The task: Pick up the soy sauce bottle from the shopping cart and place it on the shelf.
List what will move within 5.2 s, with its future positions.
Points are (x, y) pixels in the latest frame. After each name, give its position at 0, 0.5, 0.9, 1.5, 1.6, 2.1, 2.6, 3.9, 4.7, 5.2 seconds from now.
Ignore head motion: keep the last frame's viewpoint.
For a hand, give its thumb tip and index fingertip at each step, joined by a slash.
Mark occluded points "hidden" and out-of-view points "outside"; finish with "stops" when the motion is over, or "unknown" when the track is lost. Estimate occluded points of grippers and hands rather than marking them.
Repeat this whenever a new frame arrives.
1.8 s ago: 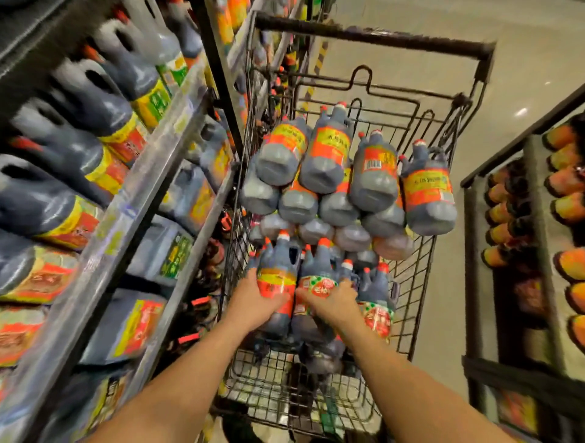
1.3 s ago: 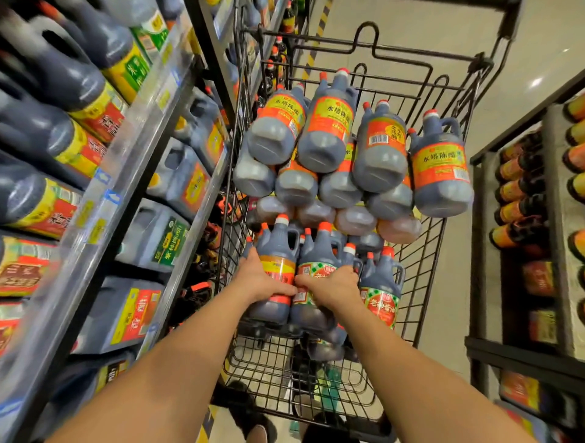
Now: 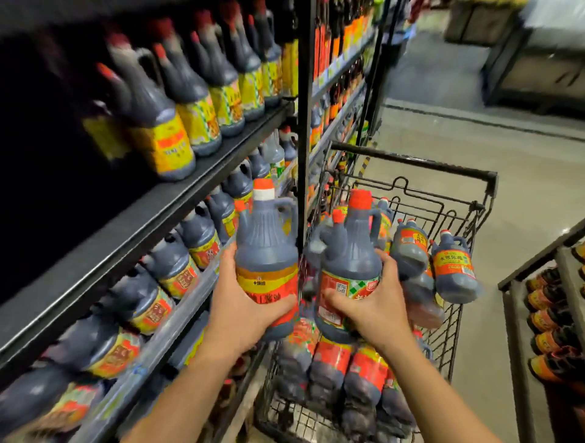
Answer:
soy sauce bottle with yellow-red label: (267, 265) (12, 262) outside outside outside outside outside outside stops
soy sauce bottle with green-checked label: (350, 269) (167, 227) (57, 212) (27, 193) (27, 192) (19, 178) (14, 176) outside stops
left hand: (297, 303)/(255, 239) (107, 291)/outside outside outside outside outside (0, 230)/outside (10, 255)/outside (336, 329)/(316, 296) (344, 355)/(328, 338)
right hand: (325, 296)/(362, 254) (129, 276)/(189, 191) (31, 248)/(72, 177) outside/(41, 152) outside/(39, 151) outside/(38, 146) outside/(36, 142) (47, 219)/(94, 153) (376, 341)/(392, 327) (367, 352)/(387, 352)

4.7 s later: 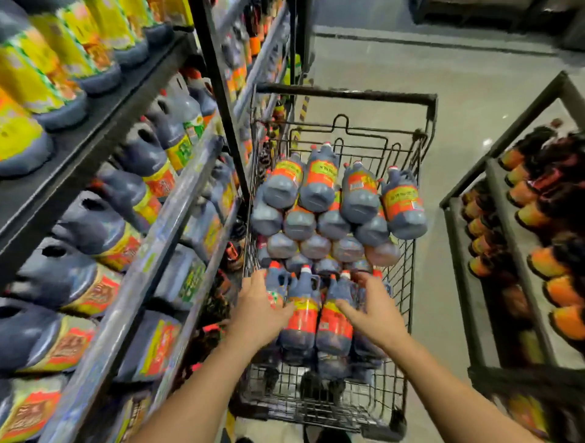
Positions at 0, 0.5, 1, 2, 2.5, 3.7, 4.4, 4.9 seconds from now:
soy sauce bottle with yellow-red label: (301, 312) (301, 312) (300, 310) (300, 308) (309, 308) (304, 276) (22, 297) outside
soy sauce bottle with yellow-red label: (336, 317) (336, 317) (337, 312) (338, 308) (368, 286) (372, 274) (183, 270) outside
left hand: (294, 302)/(267, 270) (310, 318)/(291, 304) (305, 323)/(292, 297) (314, 319)/(288, 298) (334, 317)/(299, 299) (330, 290)/(289, 261) (85, 342)/outside outside
right hand: (337, 301)/(351, 281) (331, 307)/(351, 300) (319, 302)/(350, 298) (320, 321)/(348, 295) (349, 292)/(378, 266) (351, 285)/(383, 252) (142, 300)/(205, 213) outside

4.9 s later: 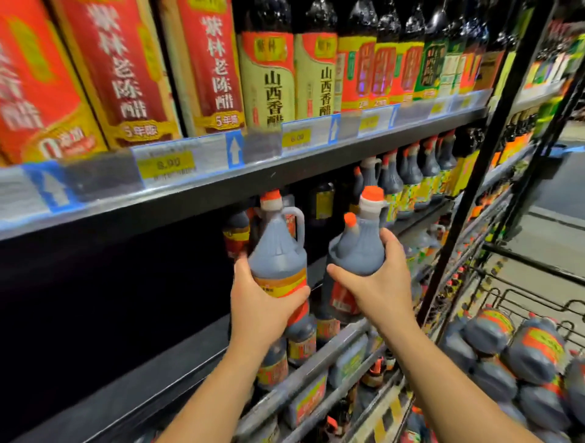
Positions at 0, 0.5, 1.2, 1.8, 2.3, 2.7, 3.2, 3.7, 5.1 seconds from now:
soy sauce bottle with yellow-red label: (279, 263) (258, 255) (258, 247) (276, 240) stops
soy sauce bottle with yellow-red label: (356, 258) (315, 233) (308, 223) stops
soy sauce bottle with green-checked label: (441, 440) (441, 440) (441, 440) (441, 440) (441, 440) (441, 440) outside outside (440, 374)
soy sauce bottle with green-checked label: outside outside outside outside outside outside outside outside (539, 424)
left hand: (309, 289)/(270, 261) (290, 266)/(233, 231) (291, 256)/(239, 226) (312, 280)/(260, 249) (455, 375)/(417, 328) outside/(457, 404) outside/(441, 435) outside/(421, 422) (472, 408)/(424, 352)
right hand: (327, 266)/(364, 232) (292, 243)/(325, 216) (288, 222)/(324, 200) (341, 277)/(374, 244) (475, 400)/(511, 379) outside outside outside (499, 433)/(556, 407)

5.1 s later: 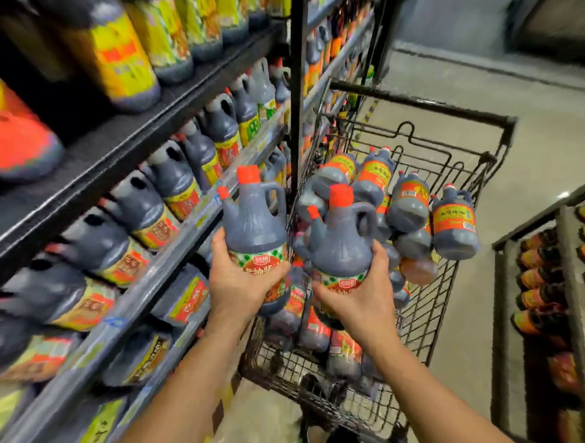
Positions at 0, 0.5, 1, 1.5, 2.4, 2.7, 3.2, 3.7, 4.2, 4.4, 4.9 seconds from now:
soy sauce bottle with green-checked label: (257, 245) outside hidden hidden outside outside outside outside outside outside hidden
soy sauce bottle with green-checked label: (341, 258) (174, 258) outside outside outside outside outside outside outside outside hidden
left hand: (289, 266)/(242, 227) (45, 316)/outside unknown
right hand: (309, 280)/(356, 236) (131, 316)/(205, 212) outside outside outside outside outside outside outside (62, 287)/(81, 249) (344, 285)/(358, 275)

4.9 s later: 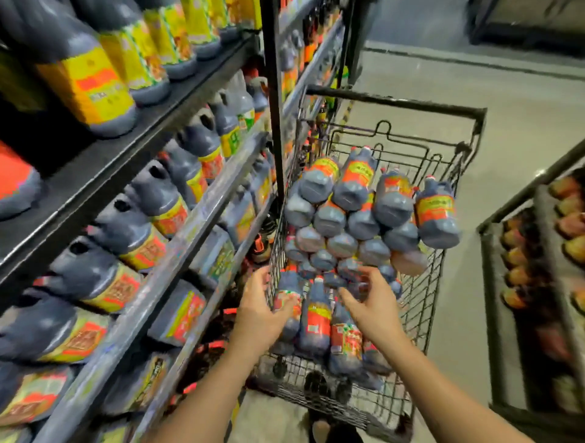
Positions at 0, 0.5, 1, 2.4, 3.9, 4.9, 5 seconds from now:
soy sauce bottle with yellow-red label: (316, 318) (316, 318) (316, 318) (325, 312) (264, 300) hidden hidden
soy sauce bottle with green-checked label: (346, 338) (346, 338) (345, 333) (387, 313) (344, 299) hidden hidden
left hand: (293, 299)/(272, 271) (324, 314)/(308, 295) (315, 324)/(299, 304) (348, 316)/(314, 298) (296, 327)/(253, 276) unknown
right hand: (338, 285)/(350, 274) (353, 324)/(365, 317) (327, 329)/(364, 310) (369, 316)/(395, 303) (315, 321)/(350, 288) unknown

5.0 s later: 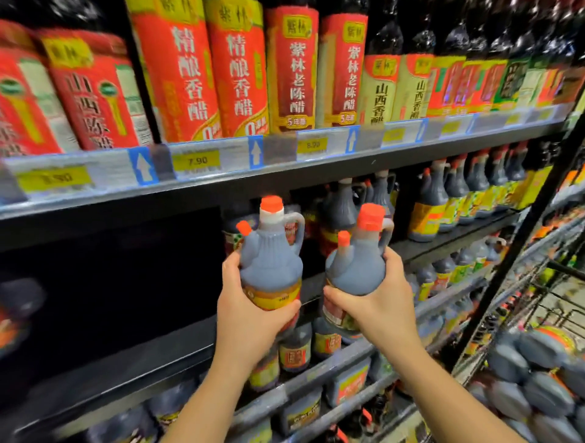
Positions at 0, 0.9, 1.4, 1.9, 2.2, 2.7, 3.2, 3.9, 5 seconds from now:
soy sauce bottle with yellow-red label: (271, 267) (257, 253) (256, 252) (259, 248) (260, 252) (260, 252) hidden hidden hidden
soy sauce bottle with green-checked label: (355, 269) (305, 241) (302, 238) (302, 236) (305, 238) (305, 238) hidden hidden hidden
left hand: (300, 304)/(257, 253) (278, 275)/(232, 236) (275, 276)/(232, 233) (275, 275)/(230, 237) (294, 298)/(252, 264) (441, 389)/(413, 347) outside/(496, 439) outside/(449, 430) outside
right hand: (325, 290)/(362, 251) (284, 242)/(329, 228) (286, 239)/(326, 228) (288, 243)/(329, 216) (327, 287)/(362, 254) (481, 412)/(516, 399) outside outside outside

